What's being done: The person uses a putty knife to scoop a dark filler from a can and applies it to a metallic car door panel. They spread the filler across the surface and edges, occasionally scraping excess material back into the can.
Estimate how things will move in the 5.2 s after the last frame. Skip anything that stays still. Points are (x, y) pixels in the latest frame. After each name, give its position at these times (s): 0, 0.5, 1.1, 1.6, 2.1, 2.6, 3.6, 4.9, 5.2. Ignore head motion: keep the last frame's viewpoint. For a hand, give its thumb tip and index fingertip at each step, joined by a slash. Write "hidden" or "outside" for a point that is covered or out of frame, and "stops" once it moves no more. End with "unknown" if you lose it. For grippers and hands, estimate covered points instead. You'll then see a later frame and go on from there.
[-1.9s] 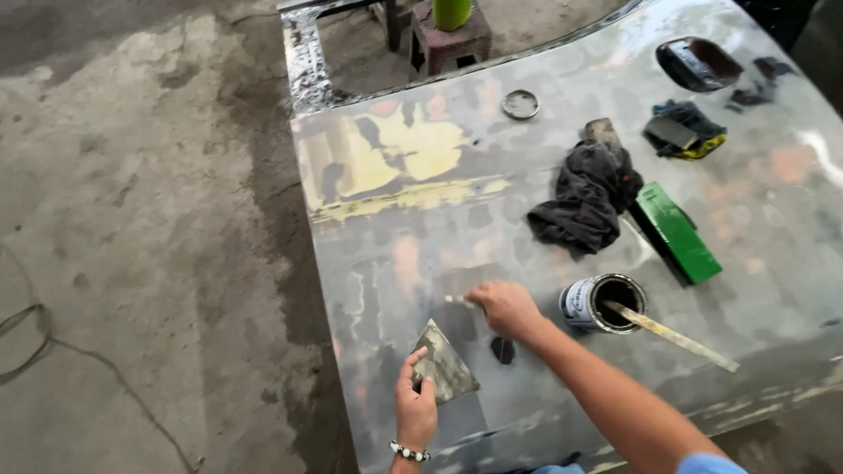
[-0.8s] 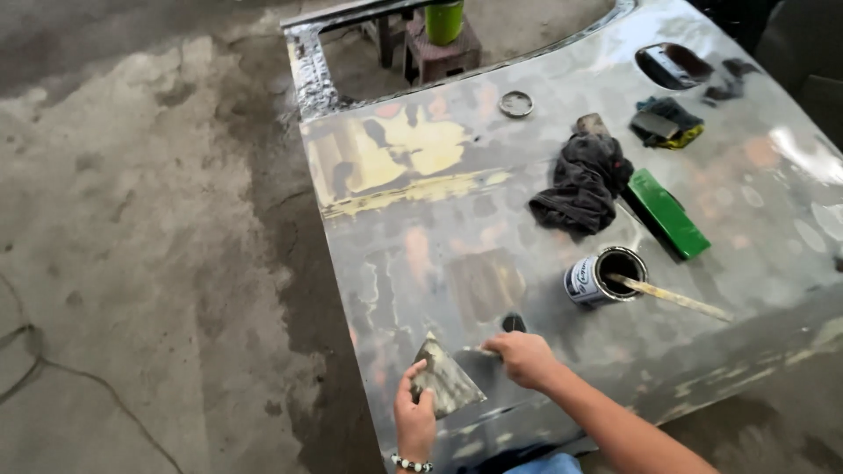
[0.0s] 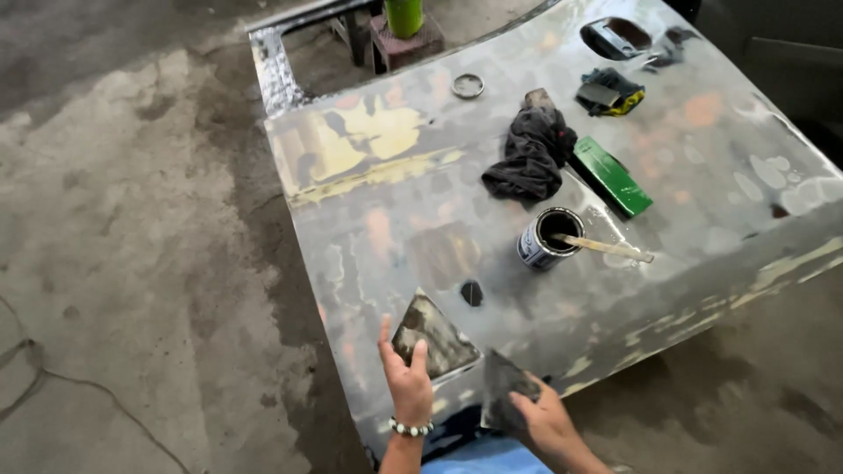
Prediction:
triangular metal putty scraper: (432, 338) (505, 378) (487, 399) (495, 367) (509, 348) (514, 346) stops
triangular metal putty scraper: (504, 391) (526, 398) (580, 434) (551, 401) (557, 390) (567, 379) (573, 385) (580, 378) (572, 367)
left hand: (421, 342)/(389, 317) (499, 393)/(489, 371) (475, 397)/(475, 359) (490, 352)/(506, 341) (509, 329)/(521, 325) stops
right hand: (512, 396)/(510, 378) (531, 404)/(527, 382) (587, 441)/(587, 429) (556, 409)/(560, 402) (565, 390)/(572, 382) (563, 383)/(577, 378) (579, 388)/(587, 383) (574, 377)/(580, 373) (567, 371)/(579, 364)

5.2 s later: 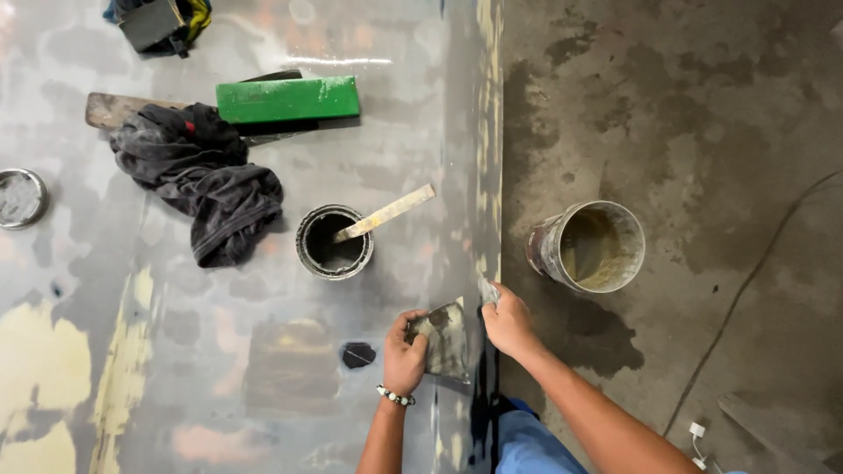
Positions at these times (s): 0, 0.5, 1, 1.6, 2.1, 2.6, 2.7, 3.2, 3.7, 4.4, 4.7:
triangular metal putty scraper: (444, 340) (446, 340) (415, 383) (400, 462) (400, 460) (358, 398) (355, 374) (360, 265) (350, 241) outside outside
triangular metal putty scraper: (489, 291) (498, 289) (471, 361) (477, 410) outside (487, 414) (460, 401) (420, 248) (422, 259) outside outside
open can of dark filler: (335, 242) (335, 242) (335, 242) (335, 242) (335, 242) (335, 242) (335, 242) (335, 242) (373, 209) outside outside
wooden stir stick: (385, 213) (385, 213) (385, 213) (385, 213) (385, 213) (385, 213) (385, 213) (385, 213) (433, 198) outside outside
left hand: (421, 338)/(424, 316) (423, 336)/(426, 314) (389, 384)/(386, 369) (367, 464)/(359, 446) (359, 464)/(353, 460) (321, 418)/(315, 413) (321, 396)/(309, 394) (324, 280)/(309, 284) (308, 238)/(314, 233) outside outside
right hand: (491, 301)/(489, 280) (497, 299)/(493, 288) (478, 371)/(468, 358) (489, 416)/(474, 400) outside (496, 439)/(479, 401) (501, 425)/(470, 393) (427, 236)/(423, 217) (428, 235)/(418, 230) (293, 451)/(284, 453) (304, 473)/(301, 469)

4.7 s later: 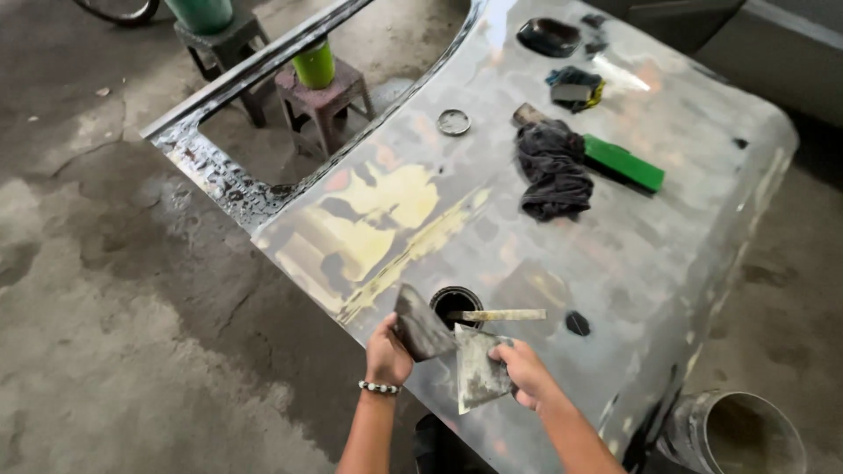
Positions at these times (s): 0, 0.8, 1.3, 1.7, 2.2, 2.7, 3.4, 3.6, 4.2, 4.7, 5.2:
triangular metal putty scraper: (420, 325) (409, 357) (424, 355) (393, 346) (408, 346) (392, 337) (429, 359) (443, 362) (482, 360) (481, 345) (450, 370)
triangular metal putty scraper: (481, 367) (506, 365) (389, 370) (393, 345) (465, 328) (480, 389) (527, 407) (530, 408) (519, 408) (506, 369) (503, 351)
open can of dark filler: (456, 309) (528, 333) stops
wooden stir stick: (498, 315) (564, 328) stops
left hand: (395, 311)/(411, 306) (389, 343)/(402, 343) (426, 356)/(436, 373) (405, 333)/(392, 363) (415, 324)/(406, 348) (390, 300)/(404, 313) (441, 324)/(453, 341) (457, 324)/(476, 341) (496, 346)/(484, 342) (466, 320)/(475, 320) (466, 359)/(478, 371)
right hand: (494, 349)/(489, 348) (519, 356)/(517, 344) (399, 411)/(387, 371) (415, 379)/(405, 343) (487, 323)/(494, 311) (494, 367)/(494, 373) (540, 397)/(553, 407) (548, 401)/(548, 400) (535, 391)/(527, 395) (533, 415)/(531, 417) (463, 403)/(457, 373)

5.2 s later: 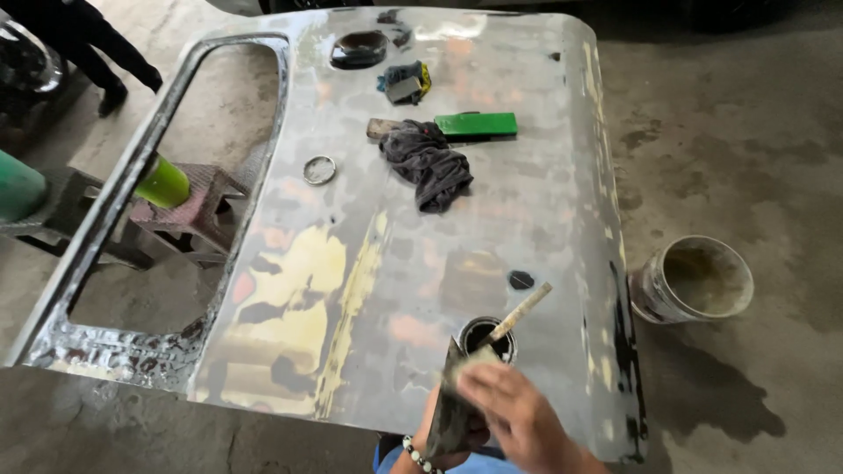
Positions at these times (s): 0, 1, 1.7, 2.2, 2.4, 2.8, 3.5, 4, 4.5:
triangular metal putty scraper: (450, 402) (446, 362) (448, 367) (473, 428) (493, 434) (490, 430) (486, 425) (461, 405) (447, 371)
triangular metal putty scraper: (477, 367) (454, 408) (531, 408) (534, 391) (552, 399) (552, 398) (544, 398) (573, 400) (611, 416)
wooden stir stick: (519, 313) (519, 313) (519, 313) (515, 342) (539, 346) (551, 345) (547, 349) (565, 349) (592, 353)
left hand: (458, 382)/(474, 386) (466, 373)/(488, 384) (429, 327)/(432, 331) (469, 399)/(461, 400) (494, 403)/(492, 393) (492, 405)/(472, 408) (487, 396)/(476, 401) (452, 378)/(447, 387) (422, 349)/(434, 346)
right hand: (471, 438)/(450, 414) (467, 431)/(445, 410) (535, 367)/(528, 362) (518, 326)/(518, 337) (549, 331)/(542, 341) (556, 335)/(555, 344) (547, 340)/(544, 347) (600, 337)/(583, 344) (646, 341)/(617, 353)

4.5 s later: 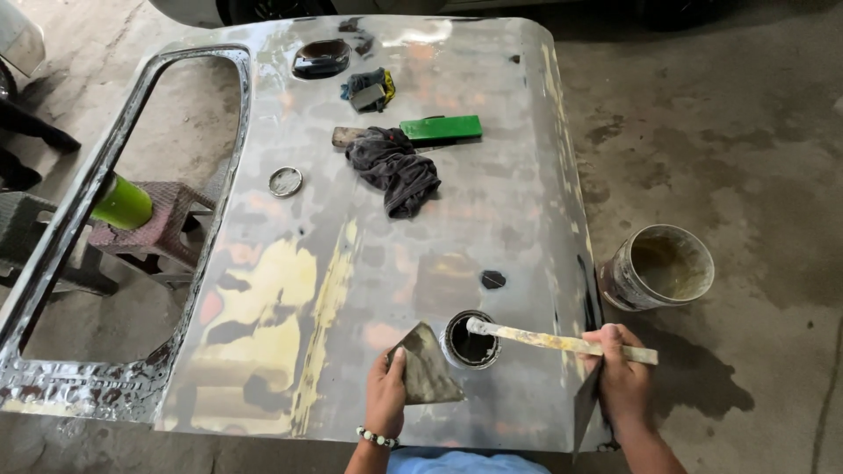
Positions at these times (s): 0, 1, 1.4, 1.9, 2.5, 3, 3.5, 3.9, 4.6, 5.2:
triangular metal putty scraper: (425, 370) (459, 354) (452, 352) (446, 346) (427, 375) (345, 418) (261, 437) (206, 470) (202, 454) (169, 449)
triangular metal putty scraper: (585, 402) (595, 455) (615, 422) (530, 413) (499, 433) (411, 454) (343, 417) (278, 416) (252, 370) (309, 402)
wooden stir stick: (562, 342) (551, 372) (578, 363) (526, 342) (541, 337) (541, 337) (541, 337) (541, 337) hidden hidden
left hand: (399, 350)/(411, 346) (426, 337)/(440, 335) (420, 335)/(434, 332) (412, 329)/(427, 325) (395, 357)/(409, 349) (298, 424)/(309, 411) (261, 454)/(248, 424) outside outside outside/(133, 465)
right hand: (614, 326)/(588, 340) (587, 377)/(573, 377) (634, 359)/(611, 365) (541, 344)/(530, 359) (507, 393)/(495, 392) (428, 389)/(425, 405) (343, 409)/(336, 395) (272, 403)/(266, 395) (270, 367)/(269, 368) (309, 390)/(313, 393)

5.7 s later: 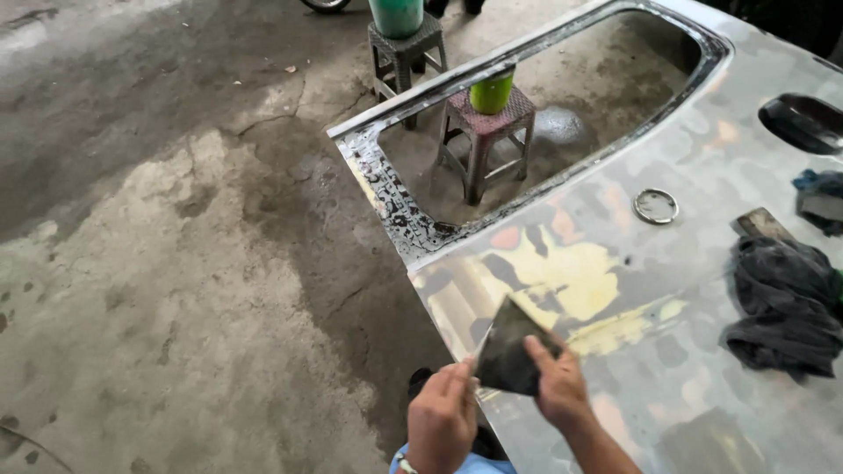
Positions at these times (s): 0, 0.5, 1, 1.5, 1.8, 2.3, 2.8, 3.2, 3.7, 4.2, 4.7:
triangular metal putty scraper: (472, 373) (432, 340) (478, 324) (467, 356) (482, 366) (478, 333) (476, 336) (471, 338) (468, 346) (471, 355) (471, 359)
triangular metal putty scraper: (514, 350) (496, 375) (503, 361) (506, 272) (482, 255) (455, 248) (460, 256) (465, 258) (475, 273) (488, 295) (506, 329)
left hand: (474, 382)/(470, 358) (396, 332)/(411, 328) (478, 356)/(476, 331) (458, 357)/(459, 352) (461, 354)/(463, 352) (468, 339)/(461, 323) (464, 342)/(458, 325) (461, 343)/(456, 327) (456, 351)/(450, 335) (459, 359)/(453, 344) (459, 366)/(451, 350)
right hand: (529, 341)/(522, 329) (509, 373)/(501, 378) (504, 356)/(495, 347) (514, 278)/(511, 270) (486, 255)/(475, 254) (471, 246)/(461, 247) (483, 252)/(467, 251) (486, 257)/(468, 253) (496, 276)/(477, 268) (510, 298)/(490, 290) (532, 332)/(510, 321)

